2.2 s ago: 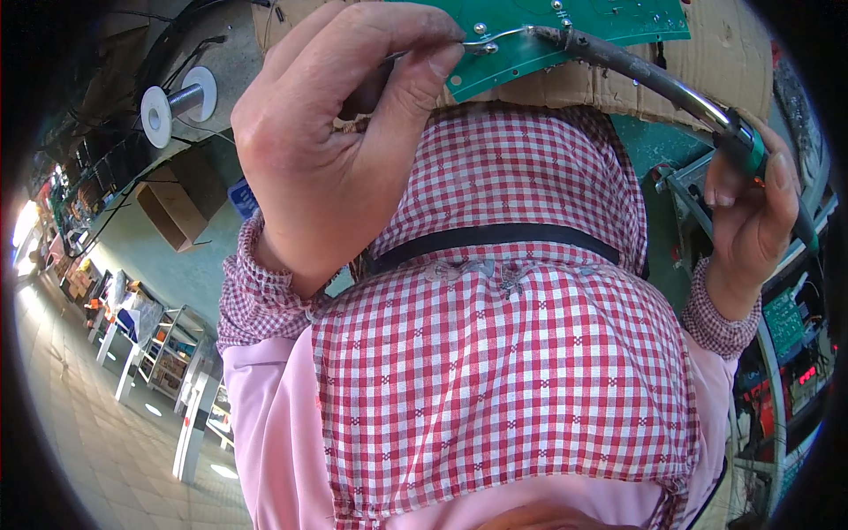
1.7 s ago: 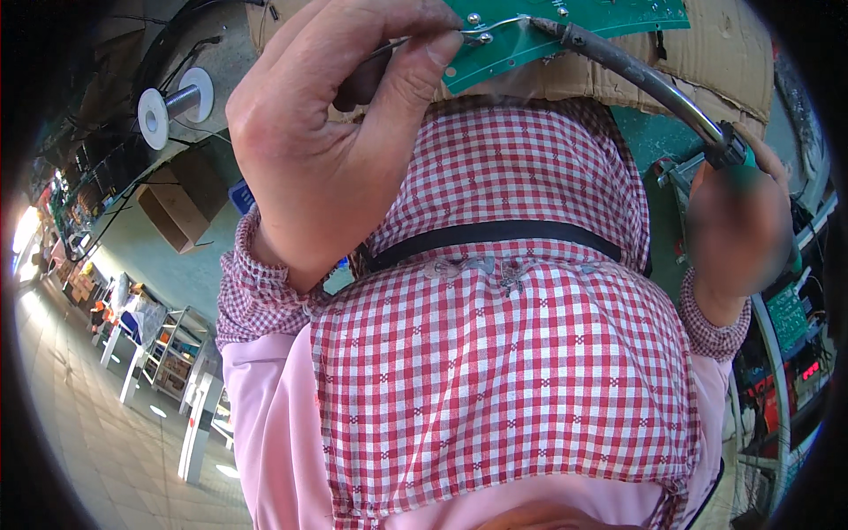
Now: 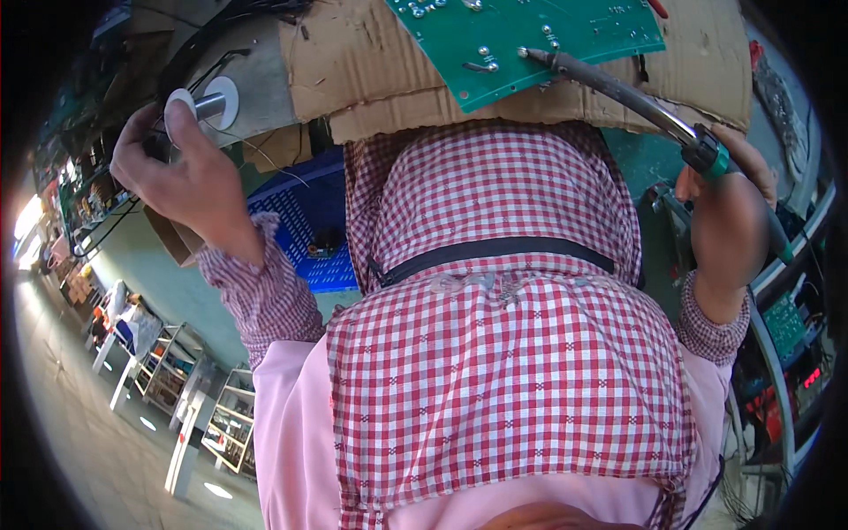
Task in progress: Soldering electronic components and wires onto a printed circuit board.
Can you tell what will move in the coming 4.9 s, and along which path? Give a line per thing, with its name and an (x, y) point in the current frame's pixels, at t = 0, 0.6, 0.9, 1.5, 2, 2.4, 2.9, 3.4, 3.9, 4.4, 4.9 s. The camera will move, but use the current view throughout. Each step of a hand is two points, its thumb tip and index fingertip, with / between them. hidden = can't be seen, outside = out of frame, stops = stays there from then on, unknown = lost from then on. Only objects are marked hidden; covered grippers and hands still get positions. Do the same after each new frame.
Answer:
soldering iron with green and black handle: (694, 143) (746, 131) (705, 25) outside hidden hidden outside outside hidden hidden hidden
green circuit board: (523, 26) (521, 23) (525, 10) outside outside outside outside outside outside outside outside
left hand: (183, 103)/(165, 103) (472, 108)/(403, 49) (483, 85)/(402, 29) (472, 43)/outside (431, 25)/outside (417, 42)/outside outside outside outside outside outside
right hand: (736, 181)/(706, 118) (783, 225)/(745, 119) (633, 47)/(685, 19) unknown

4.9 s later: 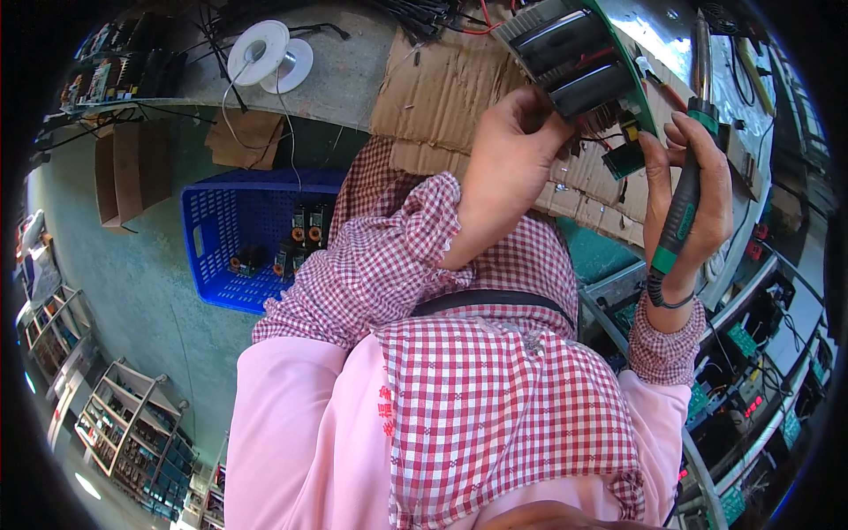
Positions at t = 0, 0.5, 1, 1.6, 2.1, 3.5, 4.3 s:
soldering iron with green and black handle: (701, 117) (703, 133) (675, 162) (659, 246) (650, 236) (709, 238) (716, 270)
green circuit board: (583, 77) (566, 86) (556, 126) (546, 139) (537, 144) (534, 127) (534, 127)
short red wire: (590, 60) (553, 96) hidden hidden hidden outside hidden
left hand: (577, 115)/(566, 101) (527, 130)/(524, 128) (548, 211)/(533, 224) (535, 207)/(514, 220) (525, 210)/(510, 219) outside/(370, 20) (476, 189)/(471, 177)
right hand: (643, 141)/(676, 114) (636, 161)/(677, 137) (624, 182)/(653, 163) (698, 265)/(663, 223) (687, 252)/(656, 215) (730, 262)/(716, 220) (710, 283)/(720, 263)

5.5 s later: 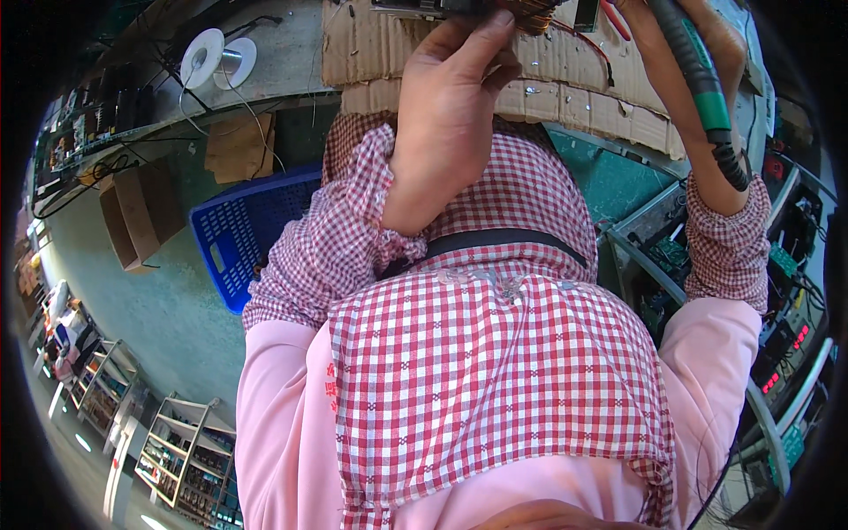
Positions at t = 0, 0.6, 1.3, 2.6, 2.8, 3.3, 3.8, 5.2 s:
soldering iron with green and black handle: (678, 33) (643, 84) (655, 138) (634, 128) (634, 129) (634, 133) (635, 133) (656, 59)
green circuit board: (484, 8) (498, 57) (497, 77) (495, 91) (494, 92) (494, 95) (492, 93) (488, 61)
left hand: (494, 18)/(499, 12) (465, 130)/(470, 124) (453, 140)/(458, 129) (469, 143)/(463, 139) (470, 144)/(462, 137) (461, 150)/(462, 136) (450, 150)/(460, 133) (257, 130)/(256, 137)
right hand: outside (614, 114)/(626, 84) (728, 172)/(654, 109) (692, 134)/(634, 99) (690, 134)/(633, 100) (691, 135)/(634, 100) (690, 137)/(635, 102) (601, 92)/(640, 54)

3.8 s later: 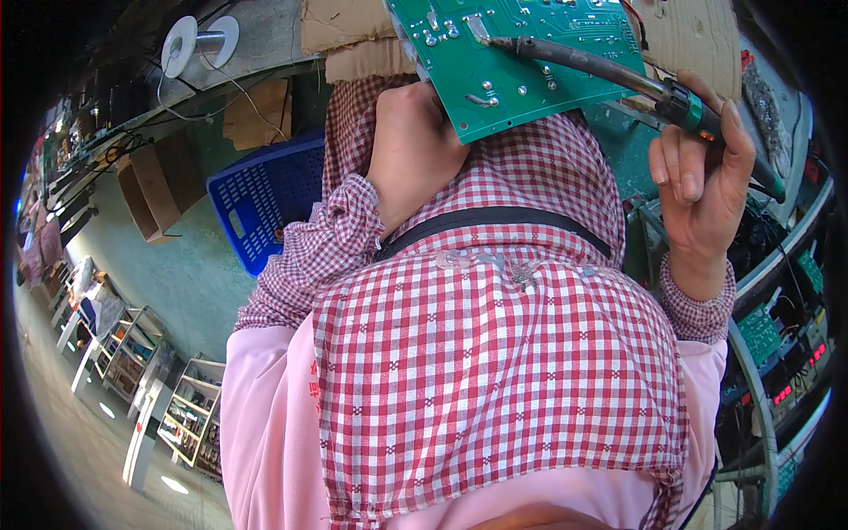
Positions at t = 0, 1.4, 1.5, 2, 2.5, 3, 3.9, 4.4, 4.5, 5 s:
soldering iron with green and black handle: (673, 102) (695, 22) (699, 21) (699, 27) (704, 20) (800, 184) (785, 182) (724, 123) (724, 120) (732, 123)
green circuit board: (514, 50) (507, 9) (510, 9) (519, 8) (503, 14) outside outside outside outside outside
short red wire: hidden (274, 31) outside hidden hidden hidden hidden hidden hidden hidden
left hand: (464, 110)/(476, 91) (246, 101)/(248, 108) outside outside outside outside outside outside outside outside
right hand: (735, 115)/(672, 67) (634, 53)/(677, 15) (638, 53)/(684, 14) (649, 53)/(683, 16) (644, 47)/(688, 16) (800, 242)/(804, 187) (806, 236)/(791, 174) (766, 151)/(731, 103) (765, 148)/(730, 100) (772, 153)/(738, 102)

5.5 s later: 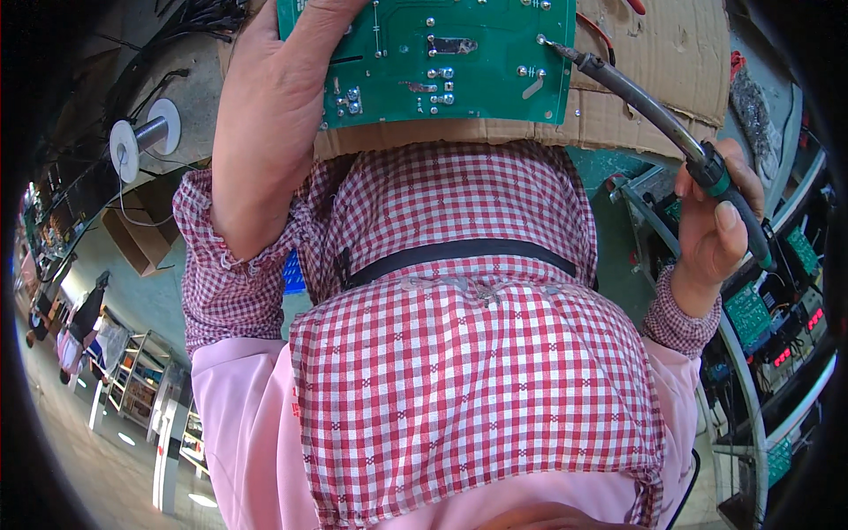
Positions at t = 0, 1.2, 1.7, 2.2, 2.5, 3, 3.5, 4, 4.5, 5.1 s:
soldering iron with green and black handle: (704, 164) (698, 164) (719, 129) (725, 131) (737, 141) (767, 151) hidden (792, 160) (711, 147) (686, 136)
green circuit board: (437, 37) (441, 44) (440, 45) (439, 46) (438, 46) (442, 40) (457, 14) (438, 14) (432, 28) (441, 24)
right hand: (726, 223)/(723, 151) (736, 217)/(704, 150) (767, 160)/(724, 137) (771, 156)/(730, 132) (782, 176)/(740, 144) (798, 208)/(797, 136) unknown

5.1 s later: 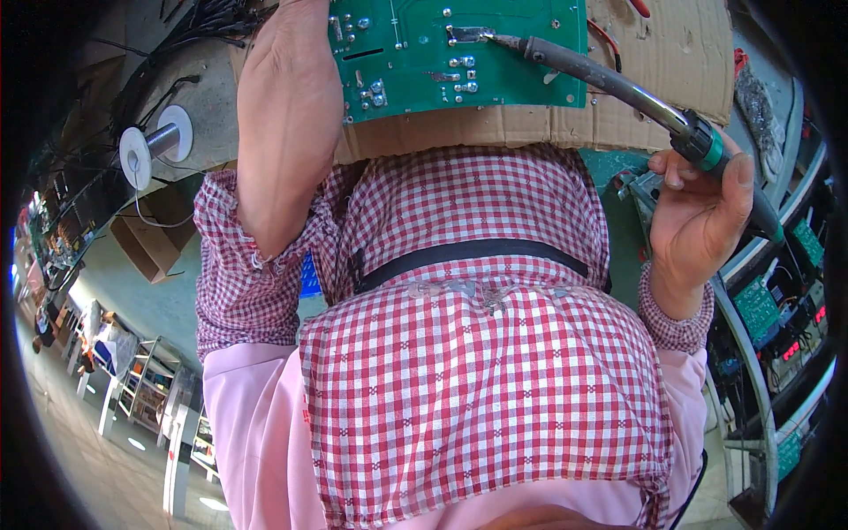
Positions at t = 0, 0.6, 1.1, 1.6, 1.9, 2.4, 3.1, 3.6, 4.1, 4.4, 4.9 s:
soldering iron with green and black handle: (692, 136) (696, 140) (725, 147) hidden hidden (752, 153) (812, 204) (783, 173) (747, 167) (752, 166) (743, 159)
green circuit board: (457, 32) (458, 35) (458, 36) (454, 34) (487, 22) (493, 32) (500, 39) (484, 26) (482, 40) stops
right hand: (747, 168)/(691, 113) (751, 177)/(692, 118) (773, 197)/(739, 113) unknown

